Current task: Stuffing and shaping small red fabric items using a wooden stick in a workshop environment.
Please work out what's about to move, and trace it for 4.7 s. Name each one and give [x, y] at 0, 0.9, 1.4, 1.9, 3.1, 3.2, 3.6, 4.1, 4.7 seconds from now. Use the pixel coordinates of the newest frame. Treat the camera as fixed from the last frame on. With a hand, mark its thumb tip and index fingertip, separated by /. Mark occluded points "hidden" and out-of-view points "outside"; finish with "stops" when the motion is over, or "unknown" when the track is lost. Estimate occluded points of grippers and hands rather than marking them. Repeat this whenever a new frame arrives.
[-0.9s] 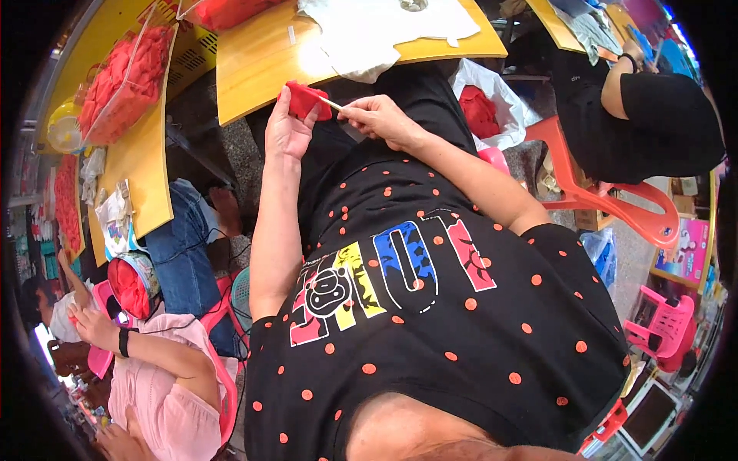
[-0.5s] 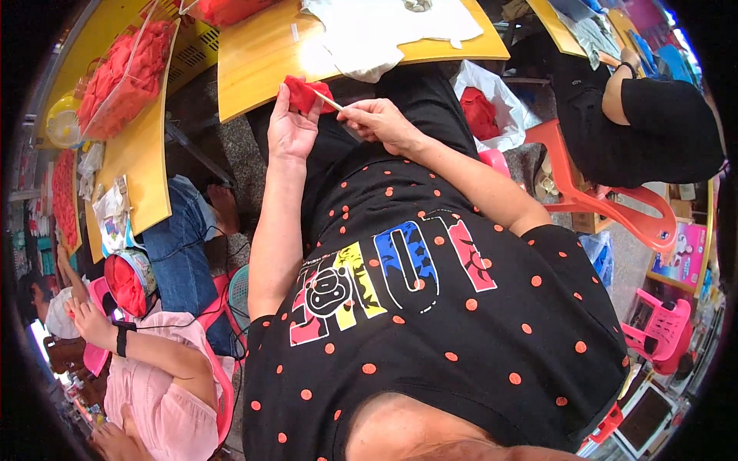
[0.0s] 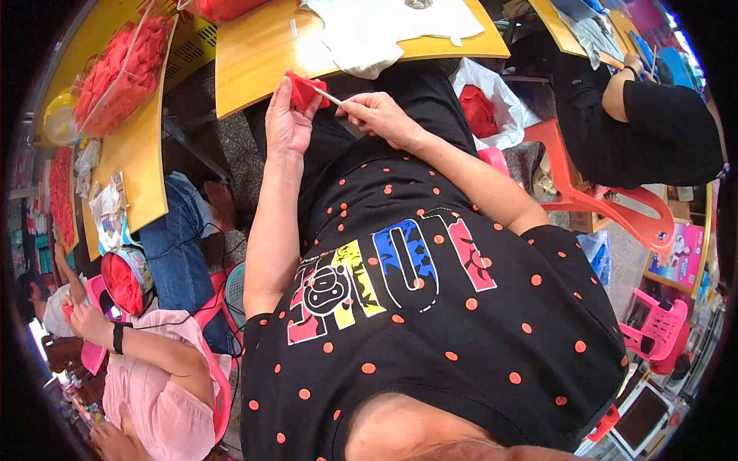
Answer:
left hand: [283, 81]/[293, 74] [277, 83]/[286, 77] [284, 80]/[289, 74] [294, 78]/[299, 73] [298, 80]/[307, 76] [296, 80]/[308, 76] [280, 81]/[292, 76] stops
right hand: [344, 104]/[339, 115] [341, 110]/[338, 121] [348, 97]/[346, 96] [346, 98]/[342, 101] [347, 105]/[343, 112] [347, 105]/[343, 111] [353, 104]/[348, 113] [344, 108]/[340, 119] [343, 108]/[340, 120]

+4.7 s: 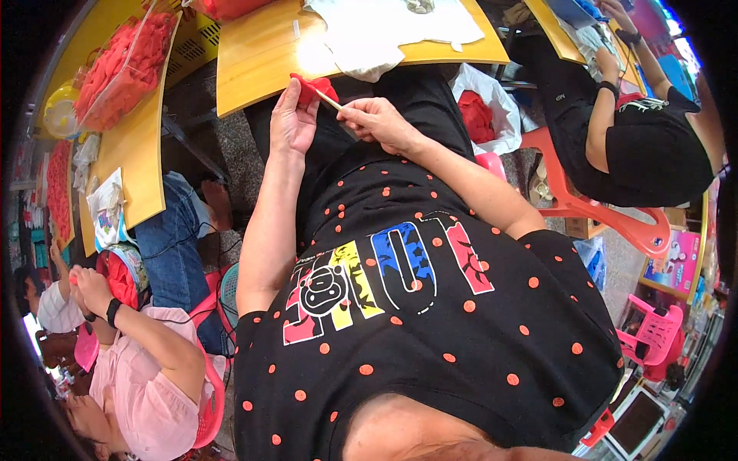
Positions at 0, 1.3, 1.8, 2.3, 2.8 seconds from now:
small red fabric piece: [312, 90] [316, 85] [325, 78] [321, 89] [326, 105]
thin wooden stick: [338, 106] [344, 102] [345, 98] [349, 106] [378, 97]
left hand: [292, 83]/[295, 78] [284, 81]/[294, 73] [304, 84]/[307, 78] [292, 86]/[301, 82] [307, 94]/[314, 98]
right hand: [344, 110]/[341, 122] [351, 107]/[353, 100] [349, 102]/[345, 107] [356, 109]/[354, 107] [363, 106]/[362, 99]

